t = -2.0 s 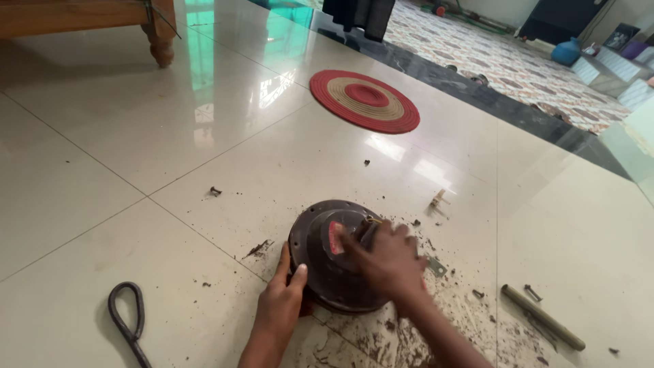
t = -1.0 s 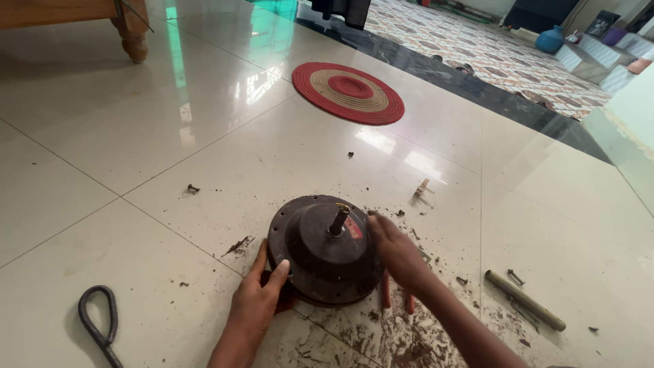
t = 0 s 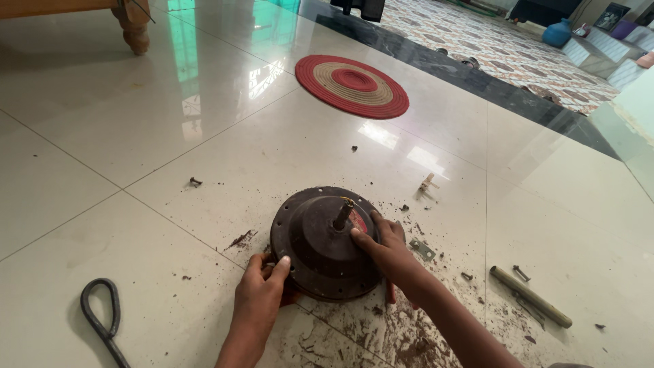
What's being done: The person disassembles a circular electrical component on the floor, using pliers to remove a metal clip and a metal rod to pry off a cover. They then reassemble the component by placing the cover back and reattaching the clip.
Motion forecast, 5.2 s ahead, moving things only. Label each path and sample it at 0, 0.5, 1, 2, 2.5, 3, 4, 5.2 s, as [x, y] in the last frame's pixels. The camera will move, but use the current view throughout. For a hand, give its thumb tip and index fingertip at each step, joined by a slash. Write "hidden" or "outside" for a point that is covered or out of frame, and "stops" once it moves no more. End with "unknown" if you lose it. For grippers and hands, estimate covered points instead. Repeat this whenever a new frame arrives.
dark round fan motor cover with red label: [330, 238] [330, 239] [332, 237] [337, 232] [337, 227] [337, 228] [343, 212] [341, 217]
left hand: [286, 259]/[273, 261] [284, 247]/[271, 234] [281, 253]/[268, 239] [287, 241]/[272, 228] [279, 256]/[272, 233] [282, 259]/[270, 228] [304, 233]/[278, 211] [302, 236]/[279, 208]
right hand: [354, 232]/[374, 215] [354, 234]/[373, 221] [351, 234]/[362, 246] [387, 227]/[394, 228] [390, 236]/[392, 247] [393, 241]/[394, 251] [399, 229]/[402, 238] [367, 206]/[372, 184]

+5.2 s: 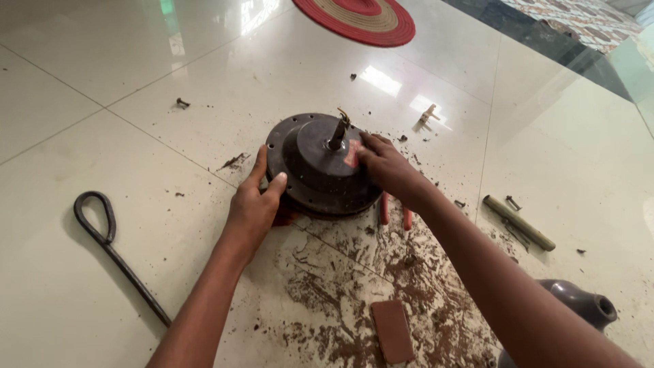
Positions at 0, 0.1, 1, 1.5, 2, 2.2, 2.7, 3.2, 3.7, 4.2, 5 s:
dark round fan motor cover with red label: [325, 159] [324, 158] [329, 158] [328, 155] [342, 143] [350, 143] [348, 143] [350, 139] [345, 142] [348, 145] [343, 154]
left hand: [283, 176]/[260, 147] [277, 171]/[258, 147] [284, 198]/[256, 164] [281, 199]/[262, 163] [283, 192]/[261, 160] [274, 181]/[263, 154] [272, 186]/[259, 159] [269, 187]/[257, 158] [270, 189]/[258, 164] [269, 185]/[256, 159] [268, 166]/[262, 157]
right hand: [353, 149]/[360, 128] [340, 166]/[358, 117] [388, 159]/[383, 165] [384, 163]/[381, 172] [400, 138]/[393, 145] [407, 134]/[399, 139] [402, 113]/[394, 125] [400, 90]/[389, 108] [383, 88]/[376, 105] [379, 94]/[373, 108] [363, 90]/[359, 106]

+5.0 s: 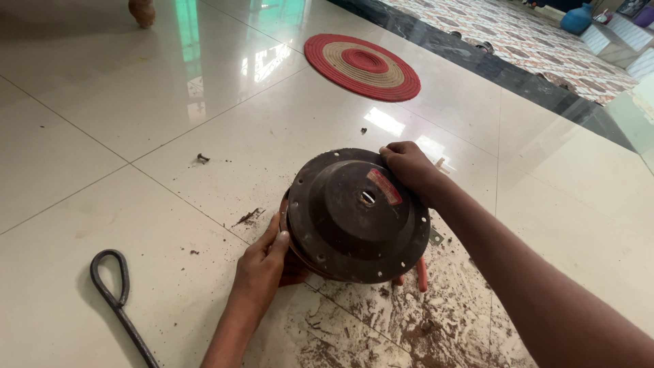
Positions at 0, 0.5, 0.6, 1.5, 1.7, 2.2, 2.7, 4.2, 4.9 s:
dark round fan motor cover with red label: [361, 211] [361, 214] [356, 211] [346, 210] [352, 214] [338, 181] [311, 160] [294, 170] [354, 173]
left hand: [288, 227]/[281, 215] [292, 225]/[282, 217] [291, 223]/[282, 218] [273, 208]/[278, 202] [287, 207]/[289, 213] [265, 188]/[277, 184] [239, 175]/[251, 168] [224, 185]/[239, 175] [310, 179]/[315, 173]
right hand: [382, 150]/[377, 163] [375, 149]/[372, 164] [378, 149]/[374, 165] [381, 158]/[375, 180] [375, 150]/[369, 166] [404, 160]/[391, 155] [351, 190]/[349, 185] [370, 172]/[368, 179] [411, 176]/[406, 165]

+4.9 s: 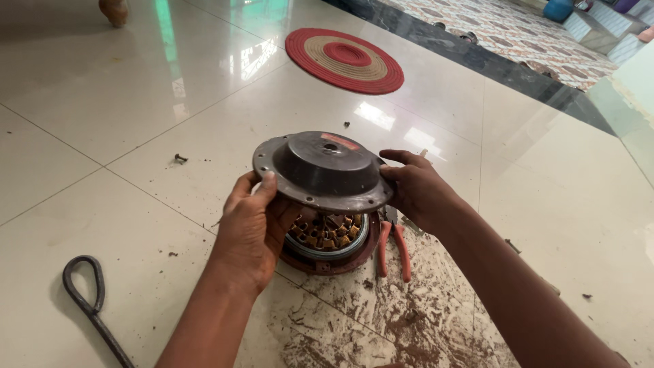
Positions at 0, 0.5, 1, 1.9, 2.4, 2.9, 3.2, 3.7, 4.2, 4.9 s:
dark round fan motor cover with red label: [325, 166] [340, 178] [335, 191] [344, 169] [345, 174] [350, 178] [348, 185] [345, 187] [344, 195] [345, 195]
left hand: [273, 174]/[281, 167] [288, 195]/[292, 189] [281, 206]/[286, 198] [292, 185]/[295, 177] [294, 194]/[297, 195] [297, 203]/[308, 204] [293, 205]/[303, 207] [292, 206]/[307, 212] [293, 219]/[296, 244] [306, 233]/[306, 255]
right hand: [384, 167]/[381, 156] [401, 178]/[393, 168] [398, 192]/[390, 181] [408, 173]/[399, 166] [406, 173]/[395, 163] [414, 169]/[406, 160] [411, 182]/[404, 171] [407, 183]/[400, 173] [403, 185]/[396, 176] [392, 174]/[381, 167]

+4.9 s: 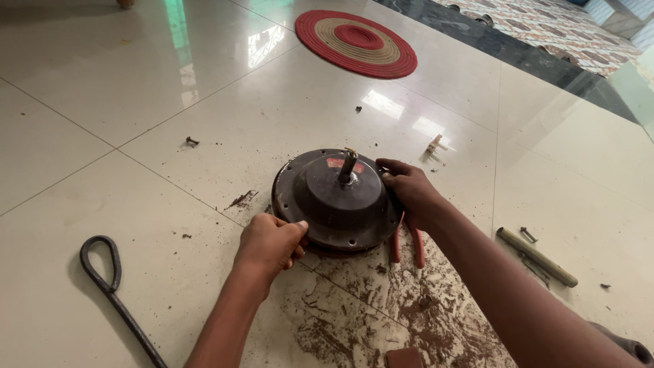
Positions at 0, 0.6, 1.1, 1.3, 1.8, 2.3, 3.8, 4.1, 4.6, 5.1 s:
left hand: [303, 228]/[303, 248] [297, 227]/[289, 254] [297, 216]/[287, 240] [295, 213]/[287, 238] [287, 210]/[287, 235] [287, 202]/[291, 233] [283, 224]/[303, 231] [283, 223]/[303, 232] [304, 213]/[307, 231] [309, 214]/[303, 226]
right hand: [386, 173]/[376, 166] [388, 176]/[383, 164] [392, 185]/[386, 168] [388, 184]/[382, 168] [389, 187]/[386, 173] [392, 193]/[394, 175] [399, 212]/[399, 206] [398, 211]/[397, 208] [398, 210]/[396, 207] [400, 202]/[399, 202]

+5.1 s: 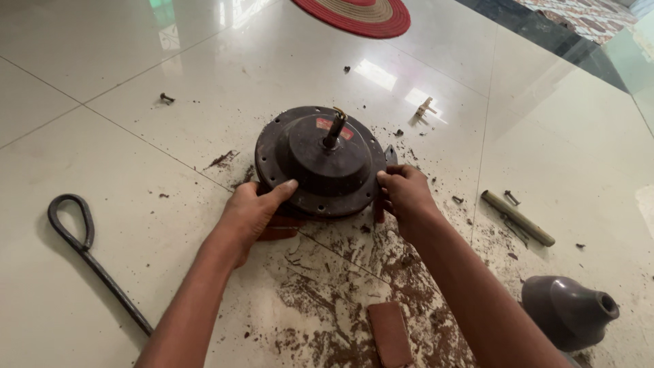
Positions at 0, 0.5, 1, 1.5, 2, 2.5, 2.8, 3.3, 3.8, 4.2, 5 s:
left hand: [295, 185]/[289, 196] [291, 183]/[287, 194] [291, 186]/[288, 195] [271, 172]/[251, 191] [308, 164]/[272, 133] [310, 167]/[263, 140] [312, 168]/[264, 142] [318, 164]/[262, 135] [321, 159]/[302, 122] [315, 156]/[299, 124] [313, 157]/[299, 125]
right hand: [382, 173]/[381, 173] [377, 169]/[373, 173] [372, 172]/[374, 160] [374, 172]/[384, 161] [352, 170]/[354, 120] [321, 181]/[352, 120] [324, 182]/[352, 122] [325, 183]/[362, 124] [324, 179]/[356, 118] [323, 182]/[352, 121] [321, 184]/[351, 122]

